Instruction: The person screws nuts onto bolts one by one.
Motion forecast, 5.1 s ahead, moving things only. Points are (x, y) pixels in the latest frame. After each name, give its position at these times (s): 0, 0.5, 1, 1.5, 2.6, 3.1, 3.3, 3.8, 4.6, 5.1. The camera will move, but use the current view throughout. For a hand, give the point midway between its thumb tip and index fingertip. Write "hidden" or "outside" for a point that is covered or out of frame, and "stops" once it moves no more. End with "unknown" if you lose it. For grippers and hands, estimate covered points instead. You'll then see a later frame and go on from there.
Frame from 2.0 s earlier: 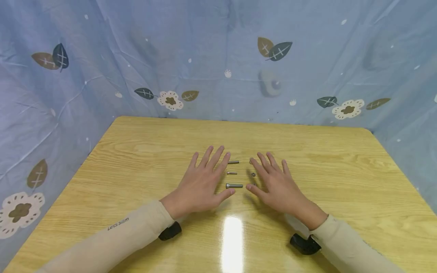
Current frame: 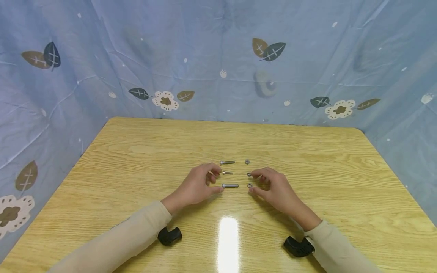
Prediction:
large silver bolt: (230, 186) (230, 186) (230, 186) (230, 185) (230, 181) (231, 179) (232, 179) (234, 177) (235, 176) (235, 173)
large silver hex nut: (250, 185) (250, 185) (250, 185) (249, 185) (247, 181) (244, 178) (243, 178) (243, 176) stops
left hand: (224, 183) (223, 184) (224, 187) (225, 189) (225, 183) (226, 181) (227, 180) (228, 179) stops
right hand: (251, 184) (251, 185) (251, 186) (250, 187) (247, 182) (245, 180) (245, 179) (245, 177) (245, 176) (246, 172)

